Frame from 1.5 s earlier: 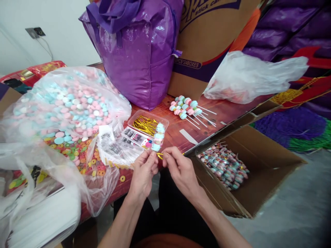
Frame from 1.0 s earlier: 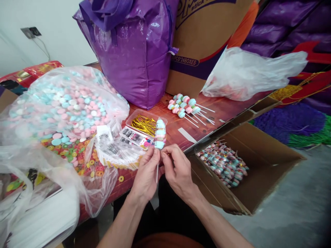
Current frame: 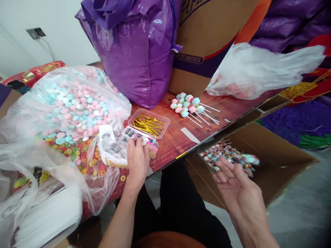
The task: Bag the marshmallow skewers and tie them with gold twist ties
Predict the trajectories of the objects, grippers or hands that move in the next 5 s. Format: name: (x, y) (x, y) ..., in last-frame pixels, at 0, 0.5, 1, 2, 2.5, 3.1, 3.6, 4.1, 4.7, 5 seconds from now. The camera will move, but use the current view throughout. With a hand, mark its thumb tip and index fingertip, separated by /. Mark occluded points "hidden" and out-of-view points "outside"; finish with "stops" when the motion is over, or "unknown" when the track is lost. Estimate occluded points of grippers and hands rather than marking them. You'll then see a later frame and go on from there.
marshmallow skewer: hidden hidden hidden (186, 110) (177, 141) (169, 151) (160, 151) stops
clear printed candy wrapper: (142, 139) (149, 145) (150, 143) (144, 138) (139, 138) (142, 141) (143, 141) stops
left hand: (147, 145)/(147, 139) (152, 151)/(158, 150) (153, 146)/(149, 146) (138, 135)/(136, 140) (136, 138)/(136, 140) (147, 138)/(144, 141) (153, 142)/(150, 141) stops
right hand: (229, 162)/(219, 162) (160, 153)/(159, 151) (162, 148)/(164, 155) (188, 117)/(187, 116) (194, 151)/(191, 153) (186, 158)/(184, 163) (177, 162)/(171, 166) (174, 161)/(174, 171) (172, 165)/(167, 172) (171, 162)/(171, 172)

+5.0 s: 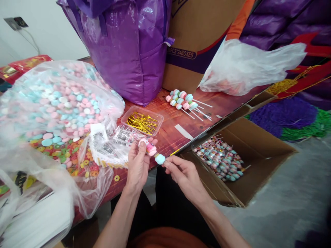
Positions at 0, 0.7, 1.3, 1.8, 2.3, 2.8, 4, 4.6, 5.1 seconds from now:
marshmallow skewer: (152, 150) (151, 146) (143, 141) (140, 140) (139, 140) (138, 132) (127, 138) (118, 135) (120, 131)
clear printed candy wrapper: (138, 138) (142, 135) (140, 138) (139, 140) (138, 139) (138, 132) (128, 139) (118, 135) (120, 131)
left hand: (146, 140)/(146, 139) (161, 145)/(162, 148) (148, 140)/(152, 143) (149, 142)/(151, 144) (151, 143)/(153, 147) (149, 144)/(154, 148) (144, 149)/(149, 155) (122, 148)/(121, 158) (123, 144)/(121, 147)
right hand: (165, 160)/(165, 170) (162, 156)/(161, 163) (157, 153)/(157, 160) (159, 153)/(159, 162) (153, 148)/(155, 154) (156, 159)/(156, 171) (148, 152)/(149, 162) (144, 125)/(142, 127) (147, 122)/(145, 121)

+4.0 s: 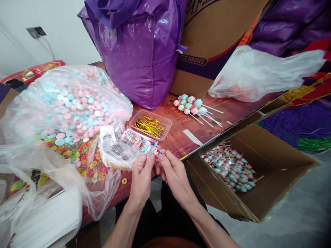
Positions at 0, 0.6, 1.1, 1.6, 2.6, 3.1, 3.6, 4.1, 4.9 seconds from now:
marshmallow skewer: (138, 141) (129, 138) (130, 133) (132, 134) (160, 139) (166, 144) (166, 140) (180, 142) (210, 155)
clear printed candy wrapper: (139, 142) (129, 138) (130, 133) (132, 134) (160, 139) (166, 144) (166, 140) (180, 142) (210, 155)
gold twist tie: hidden hidden hidden hidden (157, 156) (162, 157) (167, 158) (178, 159) (206, 180)
left hand: (155, 153)/(159, 159) (133, 151)/(130, 161) (134, 147)/(130, 150) (136, 147)/(130, 148) (156, 151)/(152, 159) (162, 157)/(159, 158) (167, 156)/(163, 157) (180, 157)/(180, 161) (179, 160)/(180, 153)
right hand: (158, 156)/(158, 167) (152, 128)/(151, 131) (156, 125)/(154, 125) (155, 127)/(152, 129) (156, 156)/(159, 159) (163, 159)/(165, 163) (175, 163)/(166, 160) (185, 162)/(180, 166) (212, 180)/(209, 184)

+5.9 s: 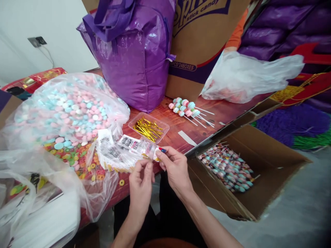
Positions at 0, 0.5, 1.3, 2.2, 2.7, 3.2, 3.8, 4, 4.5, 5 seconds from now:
marshmallow skewer: hidden hidden (182, 112) (172, 156) (166, 157) (168, 157) (162, 159) (166, 155) (164, 156) (161, 155)
clear printed candy wrapper: (149, 149) (156, 155) (145, 145) (143, 147) (143, 147) (144, 147) (141, 147) (143, 147) (147, 146) (147, 143)
left hand: (153, 162)/(156, 163) (155, 149)/(156, 157) (137, 140)/(137, 146) (145, 143)/(143, 147) (141, 141)/(141, 147) (145, 142)/(142, 148) (141, 140)/(139, 147) (143, 141)/(141, 146) (153, 146)/(151, 145) (153, 145)/(154, 148)
right hand: (155, 151)/(156, 154) (172, 149)/(178, 165) (200, 114)/(196, 117) (202, 166)/(197, 168) (191, 168)/(188, 174) (193, 167)/(189, 173) (187, 173)/(184, 177) (190, 169)/(185, 172) (183, 172)/(180, 175) (178, 173)/(176, 181)

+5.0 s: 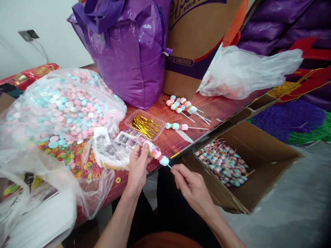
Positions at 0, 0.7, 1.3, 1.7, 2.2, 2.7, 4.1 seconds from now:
left hand: (148, 143)/(150, 145) (152, 144)/(154, 146) (149, 142)/(149, 143) (146, 141)/(149, 147) (149, 141)/(150, 149) (151, 143)/(155, 150) (155, 145)/(157, 147)
right hand: (173, 170)/(172, 178) (171, 169)/(170, 179) (168, 168)/(165, 175) (172, 166)/(172, 175) (179, 167)/(177, 176) (171, 170)/(168, 177) (165, 170)/(163, 177)

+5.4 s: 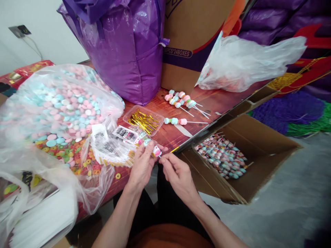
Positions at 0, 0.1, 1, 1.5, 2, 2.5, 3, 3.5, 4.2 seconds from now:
marshmallow skewer: (148, 143) (147, 140) (141, 137) (119, 141) (114, 134) (128, 131) (145, 131) (154, 136) (156, 136)
clear printed candy wrapper: (145, 141) (146, 138) (141, 137) (119, 141) (114, 134) (128, 131) (145, 131) (154, 136) (156, 136)
gold twist tie: hidden hidden hidden hidden hidden (140, 139) (144, 147) (148, 149) (154, 152)
left hand: (154, 141)/(157, 144) (155, 142)/(158, 145) (155, 151)/(162, 152) (131, 153)/(135, 156) (119, 144)/(118, 151) (128, 143)/(125, 145) (145, 146)/(142, 148) (151, 151)/(149, 154) (157, 152)/(152, 152)
right hand: (161, 158)/(159, 165) (159, 155)/(157, 163) (154, 162)/(156, 173) (134, 156)/(138, 171) (142, 118)/(141, 121) (142, 137)/(143, 141) (146, 147)/(148, 152) (152, 152)/(155, 156) (168, 159)/(153, 155)

